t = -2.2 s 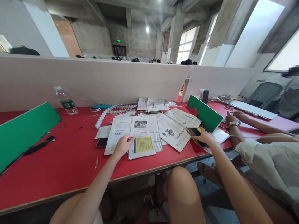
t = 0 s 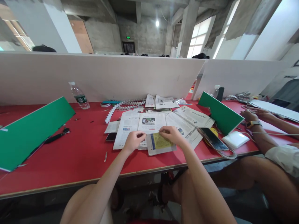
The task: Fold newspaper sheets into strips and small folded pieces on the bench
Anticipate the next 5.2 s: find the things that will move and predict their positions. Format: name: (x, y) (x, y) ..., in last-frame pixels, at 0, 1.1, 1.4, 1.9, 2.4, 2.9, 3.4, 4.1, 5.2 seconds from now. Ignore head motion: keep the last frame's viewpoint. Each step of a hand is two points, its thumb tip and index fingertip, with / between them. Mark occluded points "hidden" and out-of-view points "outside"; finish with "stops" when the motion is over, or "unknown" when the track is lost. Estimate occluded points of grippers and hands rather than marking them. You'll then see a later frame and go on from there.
small folded newspaper piece: (159, 142) (150, 128) (155, 131) (155, 136) (158, 141) (162, 143) (162, 143) (155, 147) (157, 148)
left hand: (146, 134)/(147, 137) (138, 126)/(138, 123) (152, 138)/(146, 123) (146, 133)/(145, 130) (145, 145)/(147, 134) (145, 145)/(149, 136) (149, 147)/(152, 140) (151, 140)/(151, 141) (147, 141)/(144, 135)
right hand: (162, 133)/(160, 134) (162, 129)/(159, 129) (159, 129)/(160, 129) (166, 126)/(166, 127) (167, 130)/(167, 131) (179, 134)/(179, 128) (173, 127)/(175, 129) (153, 122)/(151, 129) (160, 137)/(158, 134)

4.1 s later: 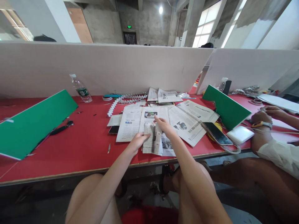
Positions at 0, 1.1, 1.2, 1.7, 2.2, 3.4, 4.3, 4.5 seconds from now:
small folded newspaper piece: (157, 140) (158, 141) (159, 142) (158, 133) (156, 125) (162, 137) stops
left hand: (153, 133)/(153, 135) (149, 135)/(146, 129) (149, 135)/(144, 127) (147, 128)/(144, 123) (146, 127)/(143, 122) (152, 138)/(158, 132) (156, 134)/(157, 129) (156, 134)/(157, 129)
right hand: (155, 116)/(153, 123) (162, 131)/(160, 128) (160, 132)/(159, 128) (168, 121)/(167, 121) (168, 124)/(166, 122) (169, 130)/(173, 132) (172, 130)/(176, 132) (172, 130)/(177, 132)

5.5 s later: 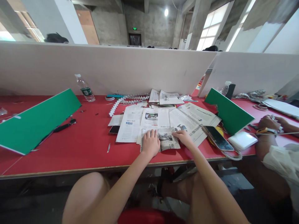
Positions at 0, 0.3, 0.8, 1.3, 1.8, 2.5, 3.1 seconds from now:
small folded newspaper piece: (163, 139) (163, 139) (163, 139) (163, 139) (162, 139) (163, 140) (180, 138)
right hand: (173, 134)/(176, 139) (173, 134)/(176, 139) (174, 135)/(177, 139) (173, 133)/(179, 139) (172, 138)/(177, 143) (173, 140)/(179, 145) (183, 144)/(188, 146)

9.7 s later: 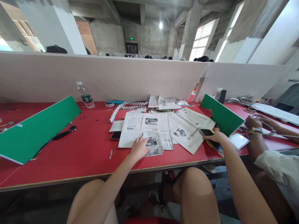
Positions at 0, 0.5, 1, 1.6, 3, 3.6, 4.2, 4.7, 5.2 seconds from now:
small folded newspaper piece: (153, 143) (153, 143) (151, 142) (150, 131) (148, 142) (98, 136) (90, 140) stops
large newspaper sheet with color photo and yellow ad: (156, 126) (156, 126) (156, 126) (156, 126) (156, 126) (156, 126) (154, 131) (155, 131) (152, 131)
left hand: (150, 149)/(149, 139) (150, 149)/(149, 139) (150, 149)/(148, 137) (148, 132)/(147, 127) (149, 139)/(148, 140) (93, 136)/(92, 132) (127, 133)/(126, 129) (144, 142)/(145, 139) unknown
right hand: (203, 137)/(214, 129) (160, 137)/(163, 133) (154, 138)/(155, 135) (156, 130)/(156, 127) (156, 131)/(156, 136) (167, 134)/(170, 127) (167, 135)/(170, 128) (166, 130)/(168, 132) (167, 126)/(166, 128)

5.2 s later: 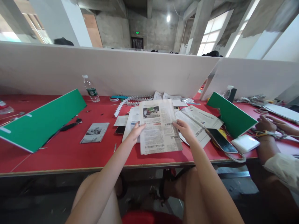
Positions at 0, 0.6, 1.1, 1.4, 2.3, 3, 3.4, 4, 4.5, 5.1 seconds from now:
large newspaper sheet with color photo and yellow ad: (159, 127) (164, 133) (159, 135) (158, 135) (157, 131) hidden (169, 168) (156, 133) (155, 131) (163, 136)
right hand: (172, 123)/(171, 125) (176, 119)/(174, 121) (173, 119)/(172, 123) (174, 119)/(172, 123) (172, 123)/(168, 123) (175, 129)/(174, 129) (166, 136)/(164, 135) (165, 123)/(167, 116) (165, 122)/(166, 121) (170, 123)/(172, 124)

